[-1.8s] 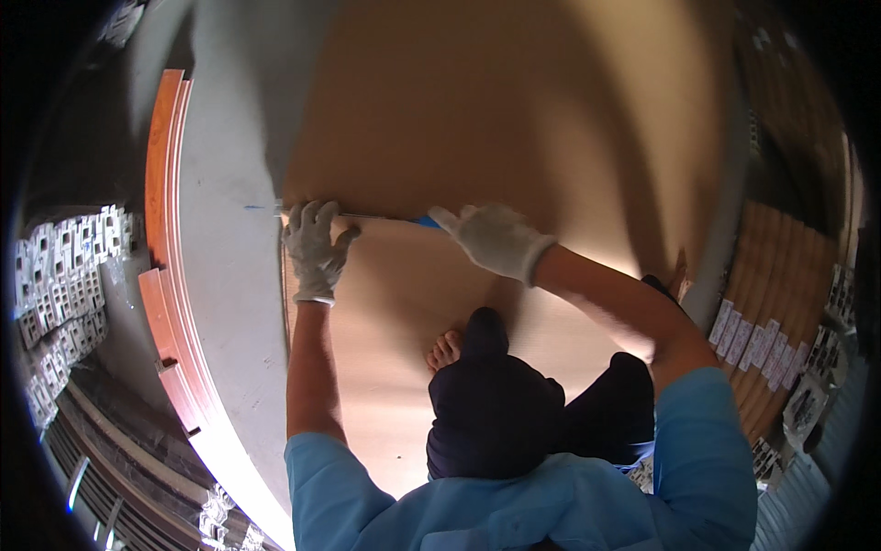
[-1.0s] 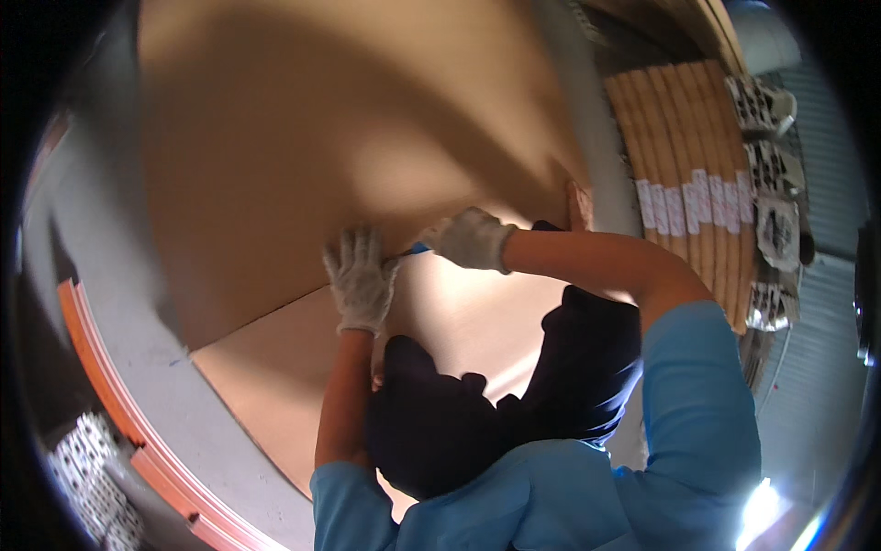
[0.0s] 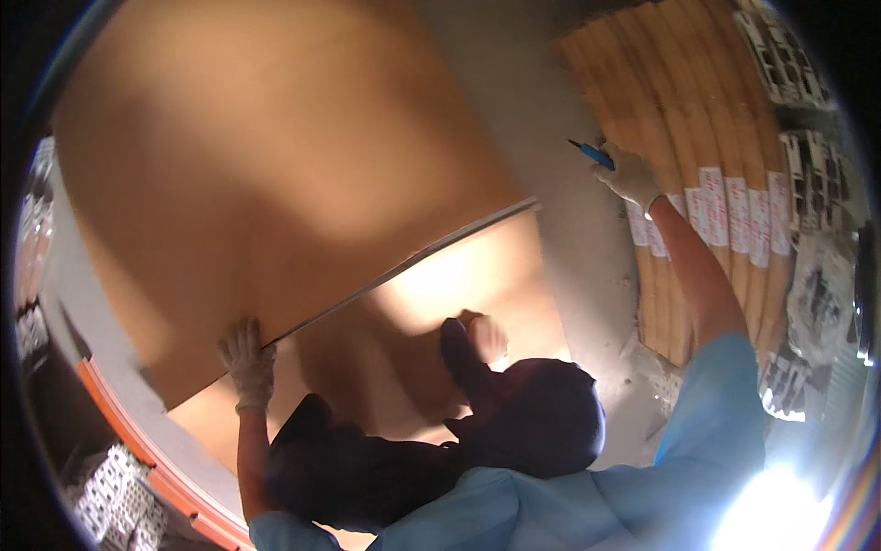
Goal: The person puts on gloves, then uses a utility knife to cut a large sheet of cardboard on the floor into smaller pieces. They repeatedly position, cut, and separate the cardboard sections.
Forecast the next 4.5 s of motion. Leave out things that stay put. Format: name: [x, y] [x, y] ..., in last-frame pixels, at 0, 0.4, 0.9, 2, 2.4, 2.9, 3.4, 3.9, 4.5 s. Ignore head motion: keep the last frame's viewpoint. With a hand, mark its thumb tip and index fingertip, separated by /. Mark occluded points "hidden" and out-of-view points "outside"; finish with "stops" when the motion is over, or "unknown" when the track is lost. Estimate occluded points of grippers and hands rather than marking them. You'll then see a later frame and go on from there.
blue utility knife: [596, 154] [501, 133] [483, 88] [698, 201] hidden hidden hidden hidden hidden
large brown cardboard sheet: [282, 152] [254, 180] [231, 159] [76, 118] hidden hidden hidden hidden hidden
left hand: [271, 345]/[251, 321] [270, 341]/[241, 320] [278, 327]/[265, 314] [126, 417]/[149, 400] unknown
right hand: [597, 172]/[599, 162] [484, 141]/[500, 147] [456, 92]/[478, 109] [670, 211]/[667, 216] unknown

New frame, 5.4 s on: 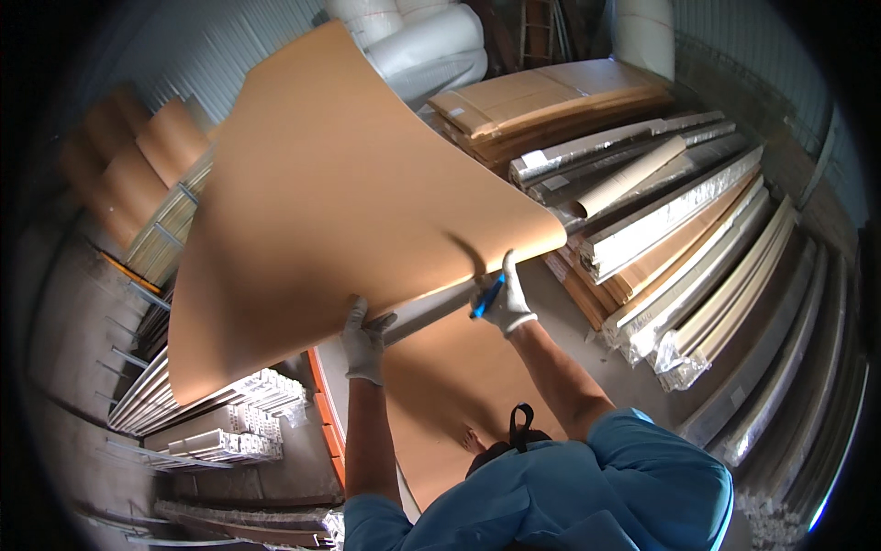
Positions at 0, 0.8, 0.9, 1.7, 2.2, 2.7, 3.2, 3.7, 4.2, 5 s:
blue utility knife: [489, 296] [466, 345] [482, 371] outside outside hidden hidden hidden hidden hidden
large brown cardboard sheet: [337, 207] [323, 231] [327, 250] outside outside hidden hidden hidden hidden outside
left hand: [359, 299]/[355, 289] [283, 376]/[296, 369] [300, 404]/[313, 395] outside outside unknown
right hand: [513, 251]/[493, 271] [447, 302]/[441, 299] [465, 330]/[461, 325] [628, 549]/[627, 544] outside unknown

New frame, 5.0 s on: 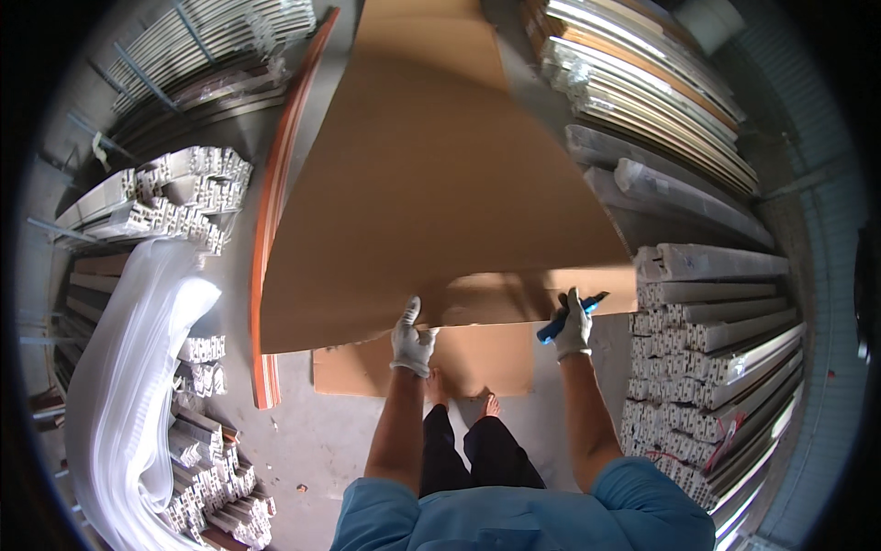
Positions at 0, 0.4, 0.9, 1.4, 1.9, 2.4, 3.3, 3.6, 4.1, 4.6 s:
blue utility knife: [571, 315] [644, 295] [614, 307] [597, 382] [567, 456] [608, 353] [547, 328] [554, 314] [548, 332] [538, 341]
large brown cardboard sheet: [434, 179] [452, 203] [448, 216] [469, 242] [432, 242] [459, 285] [417, 294] [417, 289] [416, 286] [433, 303]
left hand: [412, 301]/[418, 294] [402, 361]/[406, 350] [372, 484]/[378, 470] [347, 496]/[350, 488] [330, 486]/[333, 483] [357, 405]/[359, 395] [394, 376]/[396, 374] [386, 371]/[388, 370] [381, 378]/[382, 382] [378, 385]/[377, 386]
right hand: [575, 288]/[572, 293] [634, 284]/[638, 284] [602, 296]/[606, 300] [588, 381]/[587, 385] [560, 453]/[564, 456] [597, 353]/[601, 357] [538, 324]/[542, 323] [543, 310]/[547, 310] [539, 329]/[543, 329] [528, 339]/[529, 339]

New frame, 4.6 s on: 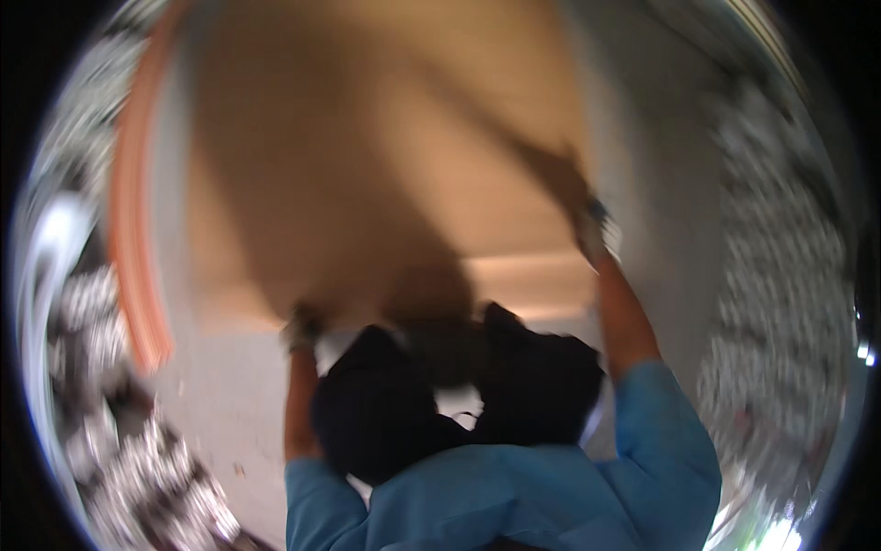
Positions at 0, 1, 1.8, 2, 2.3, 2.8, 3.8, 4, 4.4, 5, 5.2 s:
blue utility knife: [599, 215] [595, 202] [591, 224] [592, 225] [592, 225] [600, 225] [613, 227] stops
large brown cardboard sheet: [392, 138] [410, 149] [410, 156] [416, 155] [415, 110] [415, 79] [373, 146] [367, 138] [363, 140] [363, 132] [365, 128]
left hand: [308, 305]/[309, 307] [293, 305]/[302, 315] [285, 323]/[291, 323] [283, 321]/[292, 321] [287, 318]/[297, 321] [307, 319]/[312, 330] [306, 310]/[289, 325] [285, 325]/[287, 334] [285, 317]/[281, 323] stops
right hand: [580, 208]/[581, 210] [585, 202]/[594, 204] [581, 227]/[589, 227] [581, 226]/[588, 228] [579, 226]/[582, 233] [590, 224]/[595, 231] [598, 226]/[602, 227] [601, 225]/[604, 224] stops

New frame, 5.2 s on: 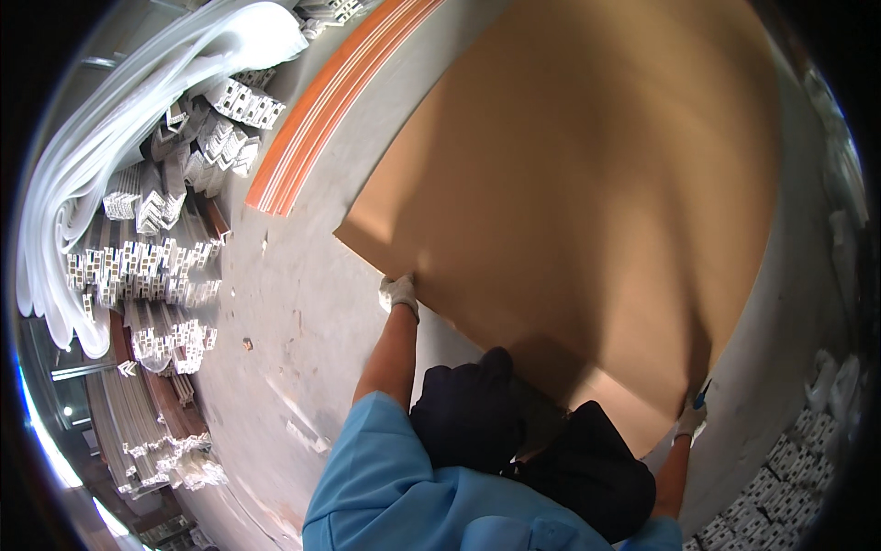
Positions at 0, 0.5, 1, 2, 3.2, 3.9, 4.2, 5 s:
blue utility knife: [699, 399] [701, 397] [700, 397] [679, 404] [682, 391] [679, 393] [677, 398] [720, 321]
large brown cardboard sheet: [592, 186] [593, 166] [601, 147] [648, 135] [619, 207] [631, 166] [644, 156] [635, 179]
left hand: [410, 268]/[398, 270] [421, 252]/[409, 248] [414, 259]/[420, 253] [400, 266]/[410, 264] [385, 248]/[387, 250] [386, 250]/[400, 255] [448, 307]/[443, 268] [451, 313]/[457, 261]
right hand: [690, 391]/[693, 400] [692, 388]/[696, 394] [693, 386]/[698, 395] [675, 399]/[677, 409] [669, 392]/[671, 397] [667, 394]/[679, 397] [666, 397]/[678, 400] [712, 314]/[719, 318]

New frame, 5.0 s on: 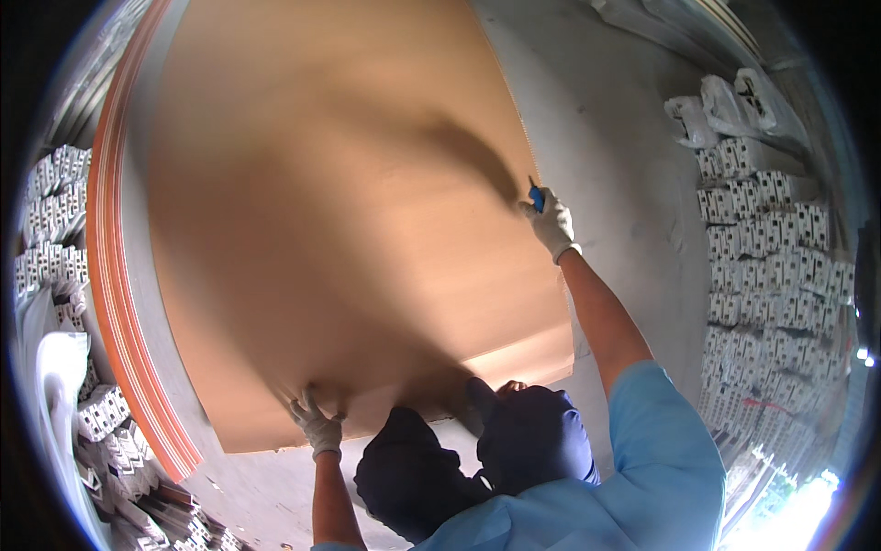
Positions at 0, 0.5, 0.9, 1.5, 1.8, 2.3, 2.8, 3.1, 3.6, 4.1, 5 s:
blue utility knife: [537, 198] [520, 146] [530, 128] [535, 138] [541, 140] [552, 142] [575, 154] [562, 169] [638, 210] outside hidden
large brown cardboard sheet: [344, 186] [355, 147] [350, 130] [337, 151] [328, 186] [329, 182] [340, 184] [335, 181] [309, 16] stops
left hand: [342, 416]/[305, 386] [338, 420]/[300, 386] [340, 419]/[300, 387] [343, 417]/[306, 390] [348, 418]/[309, 387] [337, 423]/[314, 393] [293, 466]/[266, 444] [285, 517]/[254, 493] outside/[189, 513] unknown
right hand: [522, 203]/[535, 195] [513, 150]/[525, 142] [516, 132]/[526, 137] [521, 143]/[531, 148] [524, 141]/[531, 146] [538, 144]/[547, 150] [555, 154]/[566, 161] [547, 172]/[560, 176] [633, 220]/[638, 219] outside unknown

